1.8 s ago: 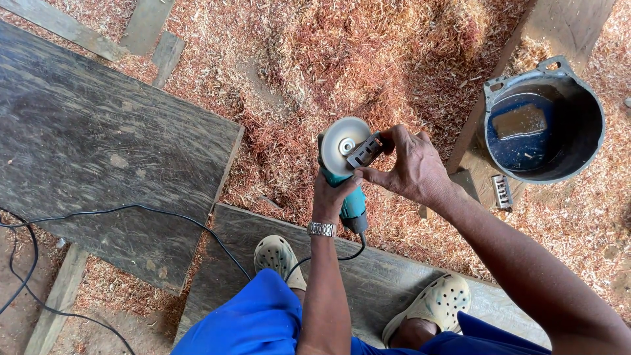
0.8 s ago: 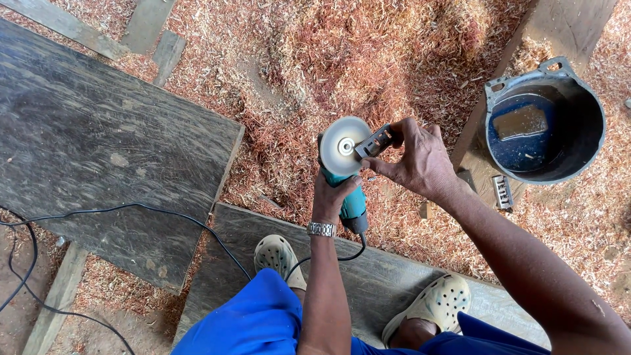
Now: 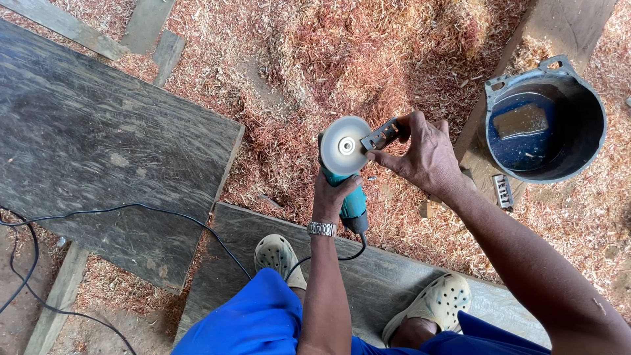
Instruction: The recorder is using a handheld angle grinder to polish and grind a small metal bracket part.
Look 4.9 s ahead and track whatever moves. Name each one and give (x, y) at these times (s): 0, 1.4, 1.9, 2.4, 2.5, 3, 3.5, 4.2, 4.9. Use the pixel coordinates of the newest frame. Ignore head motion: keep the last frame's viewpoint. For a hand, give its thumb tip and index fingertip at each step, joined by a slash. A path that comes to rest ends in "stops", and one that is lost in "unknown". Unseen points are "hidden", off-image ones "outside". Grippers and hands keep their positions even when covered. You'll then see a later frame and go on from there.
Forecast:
teal angle grinder: (345, 170) (341, 149) (366, 150) (373, 152) (373, 152) (372, 154) (371, 155) (370, 156) (357, 153)
small slotted metal bracket: (381, 136) (484, 244) (475, 256) (472, 254) (472, 254) (473, 255) (471, 255) (470, 256) (464, 203)
left hand: (359, 180)/(347, 158) (355, 165)/(353, 146) (379, 165)/(375, 141) (388, 169)/(384, 141) (388, 168)/(383, 142) (386, 170)/(381, 143) (386, 170)/(380, 143) (386, 172)/(381, 144) (374, 167)/(369, 142)
right hand: (373, 160)/(400, 125) (512, 251)/(486, 237) (491, 260)/(484, 252) (482, 259)/(481, 252) (482, 259)/(481, 252) (484, 262)/(480, 255) (481, 262)/(476, 253) (479, 265)/(474, 254) (460, 209)/(469, 198)

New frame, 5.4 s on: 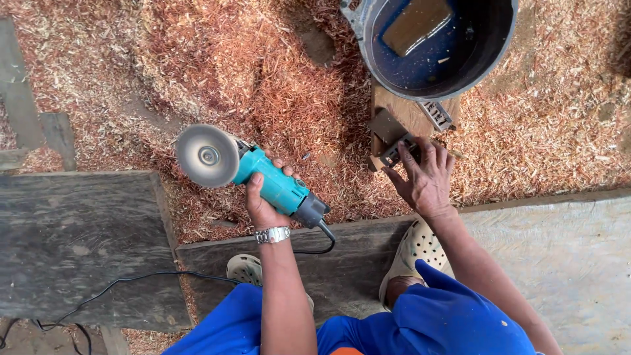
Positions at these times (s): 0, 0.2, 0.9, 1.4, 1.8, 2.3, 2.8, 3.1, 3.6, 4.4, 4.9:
teal angle grinder: (250, 172) (249, 171) (257, 178) (263, 182) (258, 184) (257, 180) (249, 183) (252, 181) stops
small slotted metal bracket: (397, 151) (399, 151) (397, 147) (231, 185) (216, 194) (217, 189) (217, 185) (216, 185) (215, 183) (213, 179) (213, 174)
left hand: (258, 178)/(265, 153) (256, 178)/(266, 154) (267, 179)/(269, 162) (266, 186)/(262, 167) (260, 188)/(251, 167) (265, 184)/(252, 168) (249, 196)/(244, 166) (253, 191)/(248, 166) (258, 184)/(245, 165) (254, 185)/(251, 165) (256, 183)/(252, 164)
right hand: (386, 171)/(399, 142) (388, 170)/(401, 141) (385, 171)/(411, 133) (247, 216)/(225, 162) (231, 219)/(210, 174) (229, 215)/(214, 167) (228, 210)/(215, 164) (228, 209)/(215, 163) (228, 208)/(214, 163) (226, 205)/(212, 159) (226, 200)/(212, 154)

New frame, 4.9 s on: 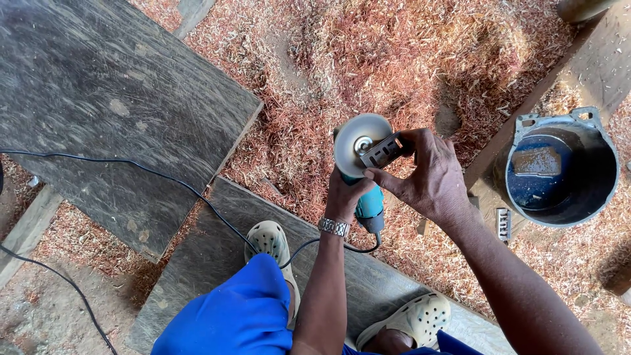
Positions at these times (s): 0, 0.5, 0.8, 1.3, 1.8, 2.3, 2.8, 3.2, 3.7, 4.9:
small slotted metal bracket: (382, 152) (385, 150) (388, 147) (394, 144) (402, 140) (408, 138) (380, 160) (380, 159) (385, 156) (401, 142)
right hand: (370, 178)/(400, 139) (373, 175)/(403, 136) (374, 173)/(407, 134) (379, 170)/(413, 133) (385, 166)/(420, 128) (391, 164)/(429, 128) (370, 186)/(399, 143) (371, 186)/(398, 145) (377, 181)/(401, 140) (385, 170)/(416, 131)

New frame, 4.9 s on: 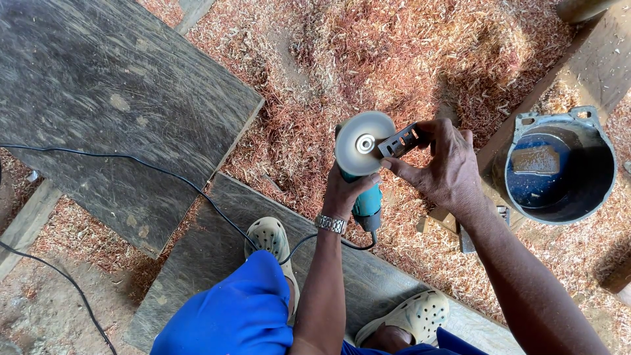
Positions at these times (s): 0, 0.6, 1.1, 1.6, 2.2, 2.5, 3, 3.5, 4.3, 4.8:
small slotted metal bracket: (400, 142) (406, 138) (412, 134) (385, 157) (381, 159) (381, 159) (385, 156) (390, 151) (398, 142) (403, 139)
right hand: (385, 170)/(416, 131) (391, 164)/(427, 125) (395, 160)/(431, 123) (377, 182)/(406, 139) (372, 189)/(400, 141) (373, 187)/(400, 142) (377, 182)/(400, 139) (379, 178)/(406, 136) (382, 172)/(413, 132) (388, 166)/(420, 126)

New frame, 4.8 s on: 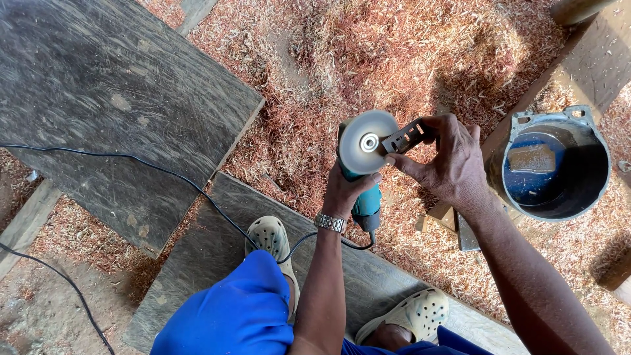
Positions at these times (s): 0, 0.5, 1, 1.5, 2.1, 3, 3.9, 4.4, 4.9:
small slotted metal bracket: (404, 138) (411, 135) (417, 133) (388, 155) (382, 157) (385, 154) (392, 148) (397, 144) (404, 140)
right hand: (389, 166)/(421, 125) (394, 162)/(429, 124) (400, 158)/(437, 123) (378, 184)/(408, 139) (373, 187)/(401, 138) (377, 179)/(404, 135) (383, 174)/(409, 134) (382, 173)/(412, 135) (388, 168)/(418, 129)

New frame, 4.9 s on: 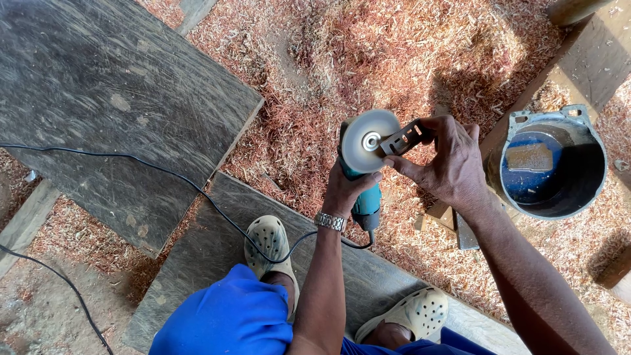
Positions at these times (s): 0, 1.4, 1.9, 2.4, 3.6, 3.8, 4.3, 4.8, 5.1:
small slotted metal bracket: (403, 139) (411, 137) (384, 155) (382, 153) (387, 151) (388, 150) (393, 145) (400, 140) (403, 137)
right hand: (387, 168)/(418, 128) (394, 162)/(428, 127) (375, 184)/(402, 137) (373, 184)/(400, 136) (376, 179)/(402, 133) (378, 178)/(404, 133) (382, 174)/(408, 133) (385, 168)/(414, 129) (388, 165)/(418, 127)

